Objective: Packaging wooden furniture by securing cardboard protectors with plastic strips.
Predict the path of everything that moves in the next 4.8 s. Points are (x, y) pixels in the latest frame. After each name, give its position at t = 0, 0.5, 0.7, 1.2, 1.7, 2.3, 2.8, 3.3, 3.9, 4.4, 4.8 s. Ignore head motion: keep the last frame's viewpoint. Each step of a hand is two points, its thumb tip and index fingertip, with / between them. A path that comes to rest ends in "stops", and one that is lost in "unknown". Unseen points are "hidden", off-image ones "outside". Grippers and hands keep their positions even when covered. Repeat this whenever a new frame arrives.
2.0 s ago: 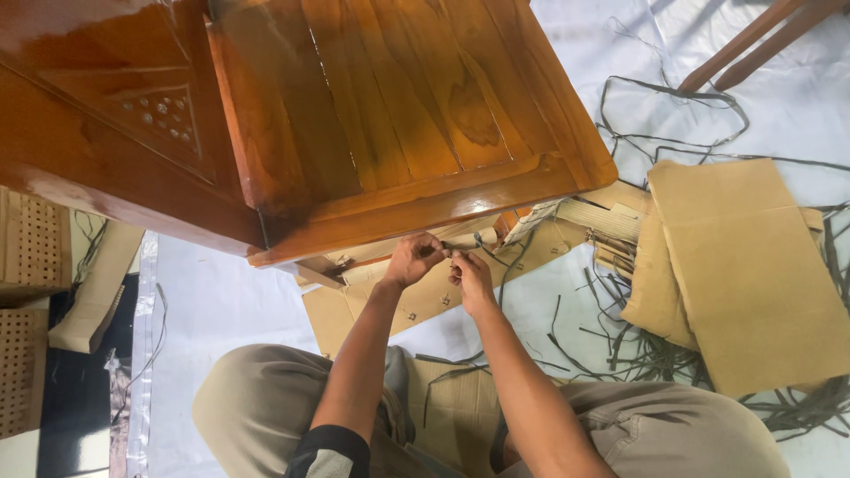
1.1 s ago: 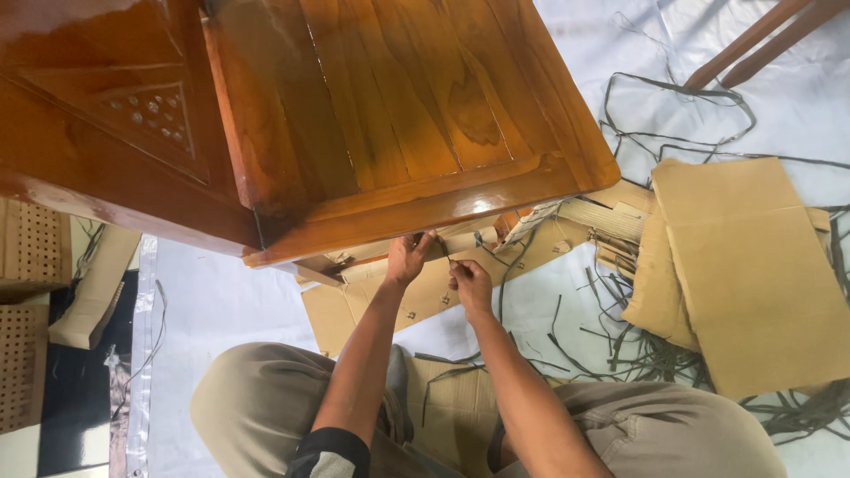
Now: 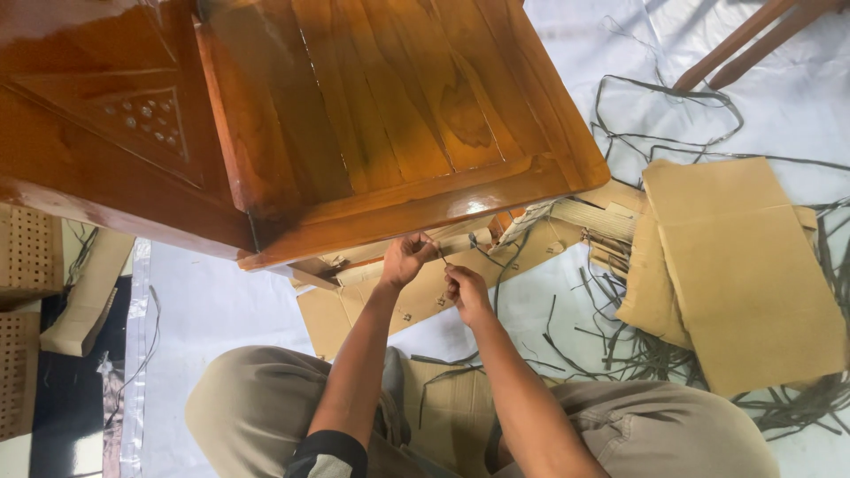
right hand: (448, 267)/(447, 270) (441, 263)/(439, 254) (441, 259)/(441, 253) (447, 259)/(445, 257) (449, 254)/(451, 252) (444, 258)/(445, 253) (444, 259)/(443, 254) (443, 257)/(441, 255) (441, 257)/(443, 253) (442, 265)/(444, 267) (438, 274)/(439, 278)

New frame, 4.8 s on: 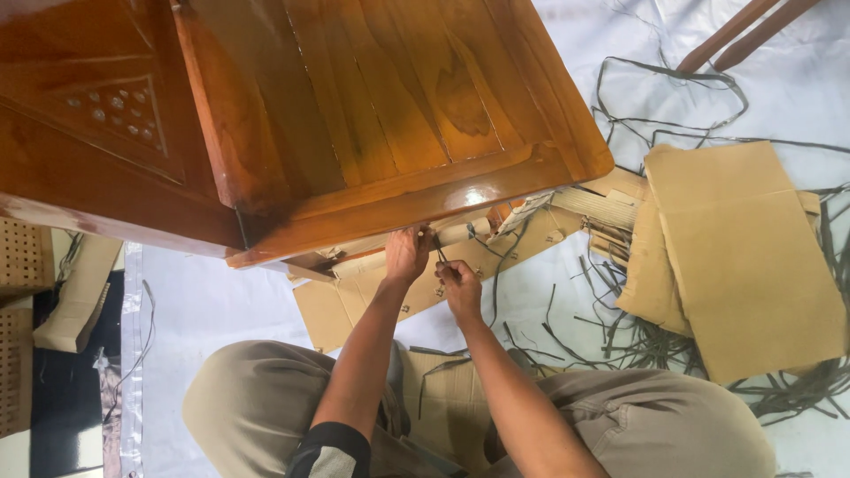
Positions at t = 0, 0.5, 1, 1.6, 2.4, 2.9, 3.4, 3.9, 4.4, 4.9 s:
dark plastic strip: hidden hidden hidden (515, 335) (504, 293) (472, 294) (436, 304) (433, 307) (426, 306) (426, 269)
left hand: (430, 235)/(427, 233) (444, 241)/(434, 231) (490, 278)/(494, 265) (502, 324)/(506, 320) (465, 267)/(468, 265) (468, 282)/(465, 281) (407, 278)/(404, 254) (399, 263)/(393, 231) (395, 253)/(391, 239) (407, 247)/(393, 240)
right hand: (436, 265)/(437, 269) (446, 294)/(447, 296) (517, 320)/(515, 317) (541, 331)/(538, 319) (530, 320)/(530, 313) (477, 292)/(476, 287) (438, 308)/(438, 312) (440, 312)/(441, 321) (432, 312)/(433, 321) (428, 272)/(428, 278)

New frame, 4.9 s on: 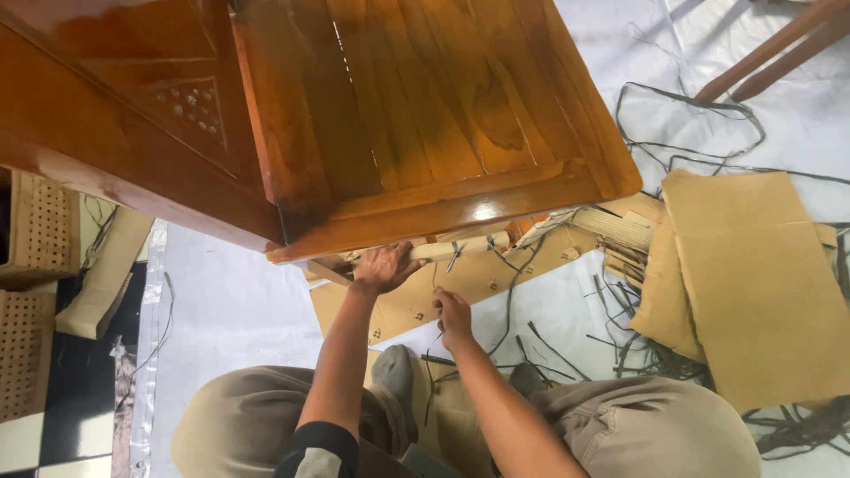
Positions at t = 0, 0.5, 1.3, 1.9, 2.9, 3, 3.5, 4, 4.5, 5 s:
dark plastic strip: (436, 287) (417, 281) (416, 269) (418, 246) (420, 256) (420, 259) stops
left hand: (420, 264)/(406, 255) (403, 250)/(403, 243) (401, 247)/(393, 237) (404, 236)/(397, 236) (403, 244)/(405, 236) stops
right hand: (437, 290)/(436, 296) (414, 258)/(418, 256) (415, 270)/(413, 271) (423, 226)/(422, 233) (420, 257)/(416, 274) (422, 263)/(419, 267) (408, 263)/(411, 258) (414, 261)/(420, 250) (410, 267)/(414, 269) (419, 266)/(414, 271)

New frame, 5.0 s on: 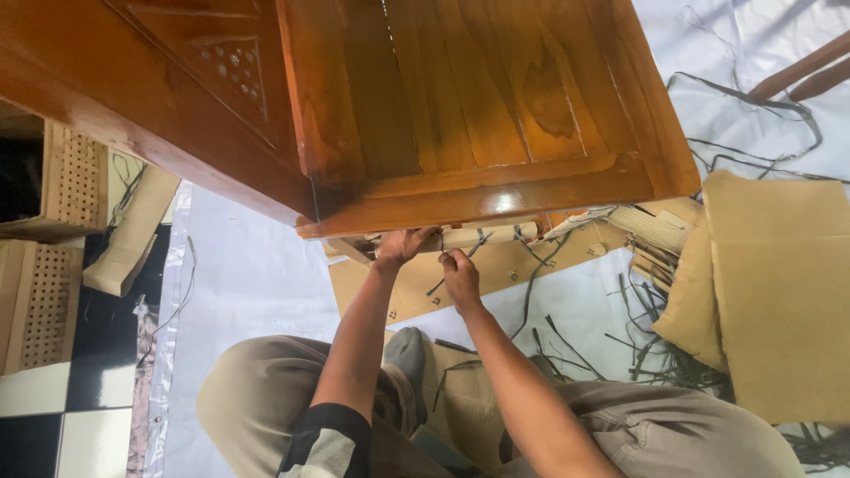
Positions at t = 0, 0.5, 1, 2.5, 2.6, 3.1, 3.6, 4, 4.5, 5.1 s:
left hand: (427, 236)/(433, 226) (438, 248)/(439, 239) (435, 244)/(439, 239) (438, 245)/(442, 240) (438, 244)/(441, 239) (439, 252)/(437, 244) (439, 246)/(434, 239) (431, 237)/(419, 222) stops
right hand: (445, 257)/(439, 260) (444, 270)/(443, 272) (438, 271)/(438, 266) (446, 248)/(444, 244) (444, 249)/(444, 243) (447, 246)/(449, 245) (444, 247)/(446, 244) (442, 259)/(444, 257) stops

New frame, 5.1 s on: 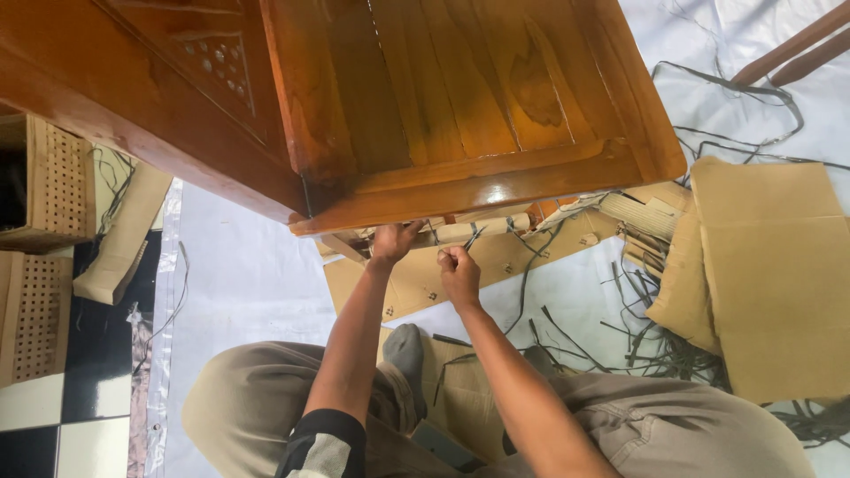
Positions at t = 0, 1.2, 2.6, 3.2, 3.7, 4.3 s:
left hand: (425, 227)/(415, 220) (444, 235)/(439, 226) (436, 237)/(434, 231) (434, 236)/(425, 227) (432, 237)/(432, 234) (433, 238)/(430, 236)
right hand: (440, 254)/(440, 256) (435, 241)/(436, 240) stops

